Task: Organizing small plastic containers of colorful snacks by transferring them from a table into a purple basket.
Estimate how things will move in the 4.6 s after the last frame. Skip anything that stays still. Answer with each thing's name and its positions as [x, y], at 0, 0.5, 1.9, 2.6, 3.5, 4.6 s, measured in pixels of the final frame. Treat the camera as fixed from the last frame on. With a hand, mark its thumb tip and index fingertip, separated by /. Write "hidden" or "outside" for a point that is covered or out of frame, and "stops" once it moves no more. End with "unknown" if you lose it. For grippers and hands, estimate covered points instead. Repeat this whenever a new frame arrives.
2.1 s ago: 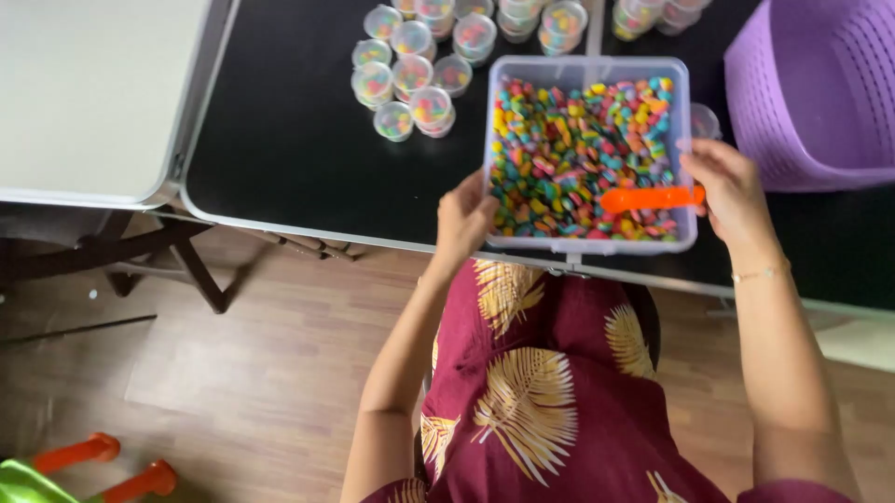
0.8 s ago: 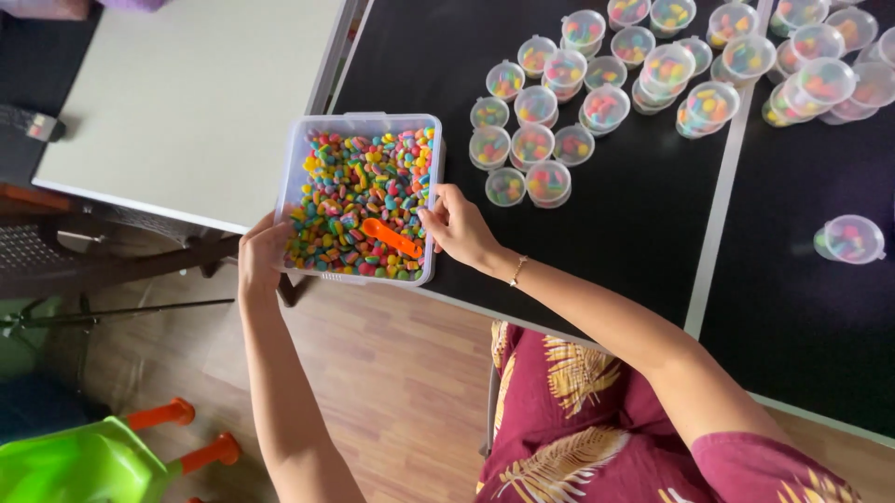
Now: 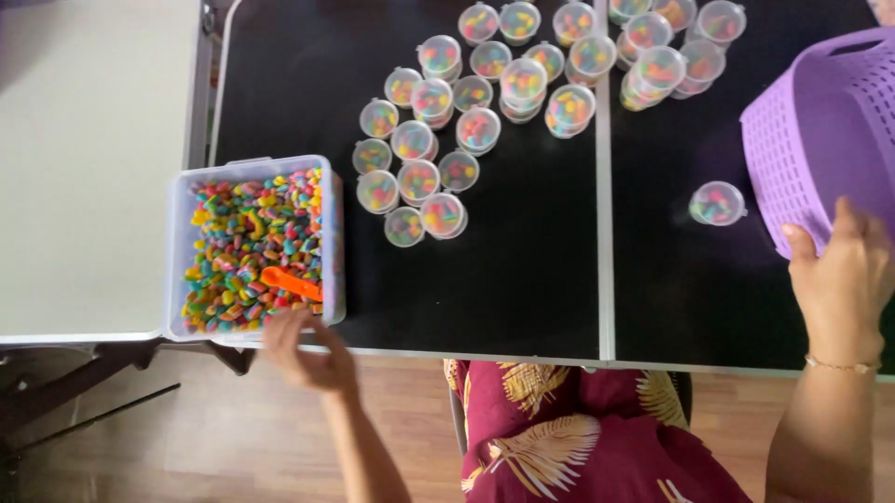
purple plastic basket: [832, 140] [847, 151] [610, 223] [615, 217] stops
small lidded candy cup: [443, 214] [443, 214] [427, 216] [536, 199] [537, 180] [537, 180]
small lidded candy cup: [716, 204] [716, 204] hidden [813, 178] [594, 172] [594, 172]
left hand: [306, 319]/[304, 316] [445, 244]/[408, 217] [450, 225]/[401, 193] [520, 209]/[531, 178] [586, 255]/[585, 226] [605, 258]/[576, 235]
right hand: [792, 229]/[847, 199] [861, 281]/[876, 284] [682, 245]/[701, 188] [776, 200]/[829, 144] [646, 100]/[647, 29] [653, 113]/[647, 40]

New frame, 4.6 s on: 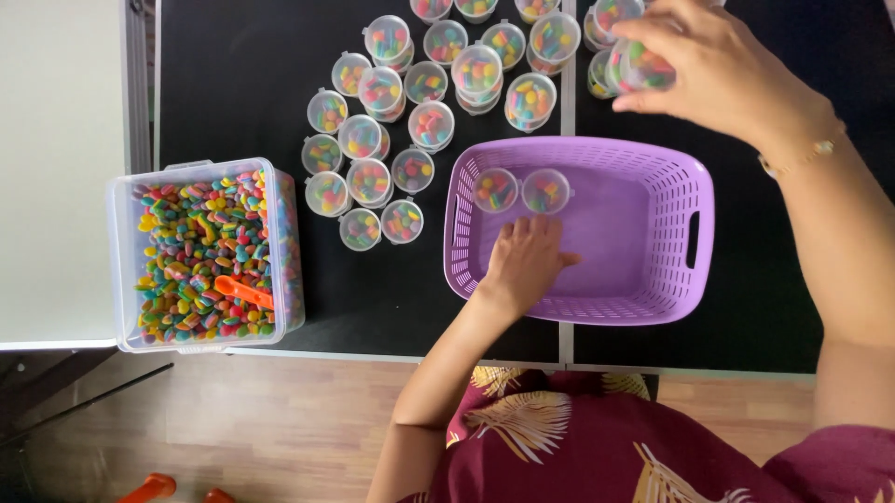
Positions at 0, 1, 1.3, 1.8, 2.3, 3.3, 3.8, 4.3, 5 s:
small lidded candy cup: [495, 190] [495, 190] [495, 190] [495, 190] [495, 190] [495, 190] [517, 185] [487, 188] [487, 188]
small lidded candy cup: [646, 59] [576, 234] [490, 244] [490, 236] [486, 218] [487, 218] [498, 217] [485, 225] hidden
small lidded candy cup: [629, 70] hidden hidden [558, 251] [525, 267] [514, 267] [514, 267] [514, 267] [535, 230]
left hand: [578, 258]/[548, 233] [500, 237]/[506, 217] [465, 233]/[472, 211] [501, 252]/[508, 260] [494, 241]/[501, 223] [501, 268]/[501, 235] [520, 272]/[518, 222] [499, 247]/[491, 233] [491, 226]/[502, 211]
right hand: [623, 113]/[616, 31] [574, 269]/[578, 228] [511, 275]/[484, 243] [583, 285]/[555, 247] [551, 290]/[528, 251] [542, 218]/[521, 204] [555, 206]/[532, 190] [521, 211]/[511, 204] [556, 262]/[553, 253]

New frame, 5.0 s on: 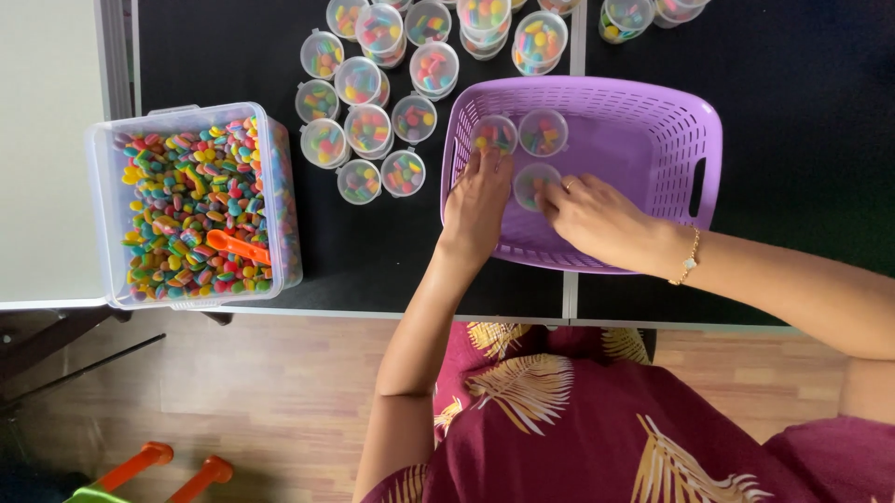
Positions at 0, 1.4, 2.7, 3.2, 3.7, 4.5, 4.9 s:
small lidded candy cup: [537, 187] [505, 227] stops
small lidded candy cup: [625, 17] [622, 17] [525, 180] [525, 180] [525, 180] hidden hidden
small lidded candy cup: outside outside hidden [672, 4] [634, 72] [527, 178] [527, 178]
left hand: [493, 182]/[504, 166] [498, 209]/[504, 172] [530, 217]/[528, 200] [529, 221]/[530, 201] [528, 216]/[519, 208] [512, 253]/[518, 231] [468, 265]/[478, 259]
right hand: [558, 220]/[555, 211] [625, 23]/[626, 25] [567, 178]/[560, 184] [686, 4]/[687, 1] [645, 94]/[644, 113] [704, 7]/outside [693, 14]/[699, 19]

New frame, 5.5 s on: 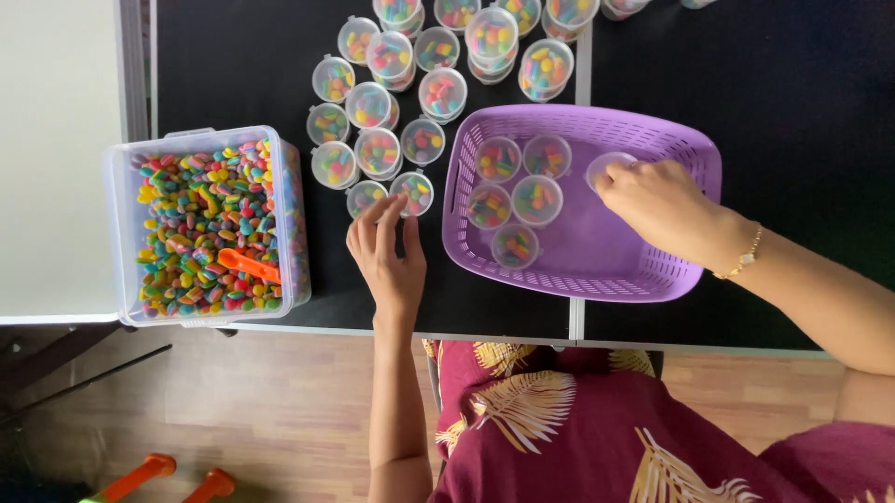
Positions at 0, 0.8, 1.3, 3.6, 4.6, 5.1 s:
small lidded candy cup: [611, 175] [595, 166] stops
small lidded candy cup: [390, 54] [381, 51] [590, 186] [640, 186] stops
small lidded candy cup: hidden outside hidden [687, 51] [590, 214] [590, 214]
left hand: [410, 217]/[403, 197] [399, 70]/[364, 34] [579, 246]/[610, 140] [500, 297]/[520, 291] [409, 230]/[410, 216] [404, 218]/[414, 211]
right hand: [622, 189]/[616, 195] [638, 225]/[639, 200] [677, 179]/[682, 171] [711, 57]/[711, 77] unknown

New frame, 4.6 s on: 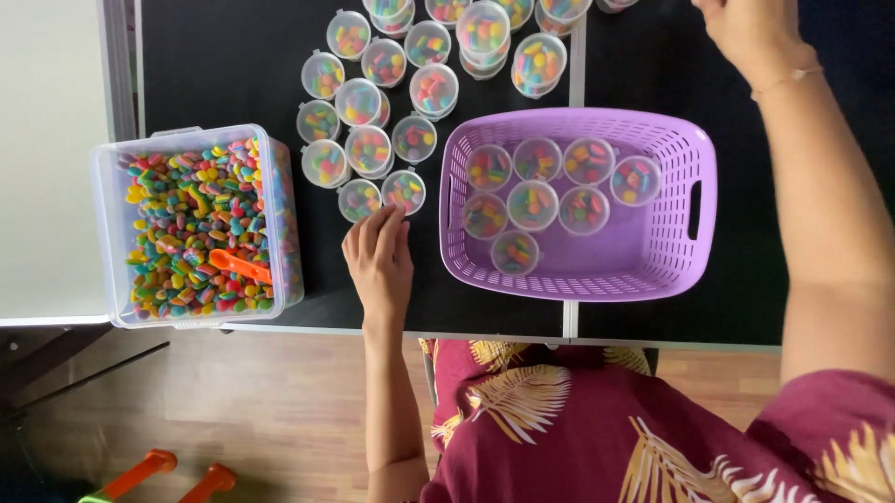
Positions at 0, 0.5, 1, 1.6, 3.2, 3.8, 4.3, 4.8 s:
small lidded candy cup: hidden [727, 35] [597, 254] [579, 251] stops
small lidded candy cup: [403, 191] [402, 189] [395, 207] [508, 240] [635, 231] stops
small lidded candy cup: hidden hidden hidden hidden [680, 29] [643, 168] [651, 169] [651, 169]
small lidded candy cup: hidden hidden hidden hidden hidden outside outside [695, 43]
left hand: [403, 223]/[402, 208] [397, 211]/[407, 203] [386, 230]/[401, 227] [482, 278]/[497, 269] [629, 244]/[636, 245] [494, 119]/[509, 98] [488, 69]/[493, 35] [478, 34]/[483, 42]

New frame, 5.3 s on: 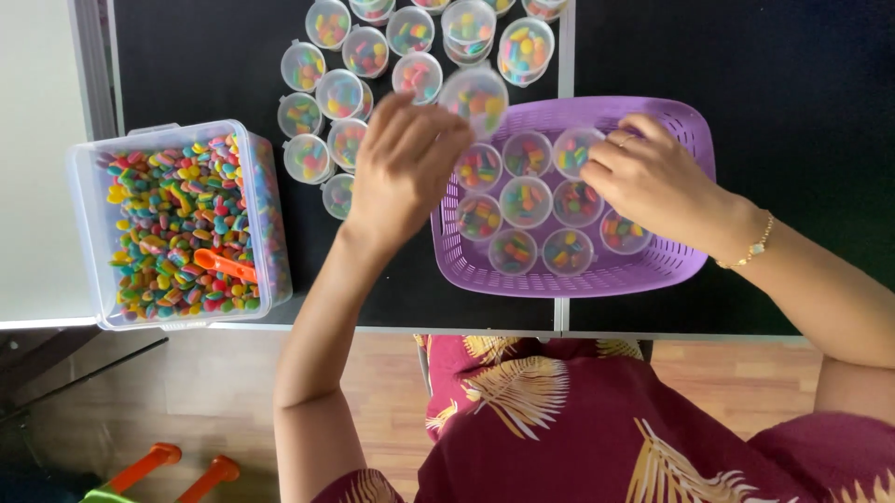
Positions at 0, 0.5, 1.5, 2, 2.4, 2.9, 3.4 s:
small lidded candy cup: [473, 101] [478, 168] [464, 164] stops
small lidded candy cup: [468, 22] [468, 22] [524, 93] [493, 235] [523, 193] [524, 201] [524, 201]
small lidded candy cup: [417, 77] [417, 77] [422, 75] [397, 62] [462, 207] [472, 211] [468, 213]
left hand: [468, 131]/[468, 133] [464, 187]/[473, 194] [395, 93]/[415, 95] [391, 86]/[393, 91] [455, 221]/[456, 238] [443, 227]/[459, 250] [389, 220]/[382, 215]
right hand: [601, 179]/[594, 175] [541, 89]/[548, 90] [537, 118]/[542, 121] [517, 240]/[513, 253] [498, 220]/[491, 229] [570, 80]/[563, 78] [541, 43]/[548, 43]

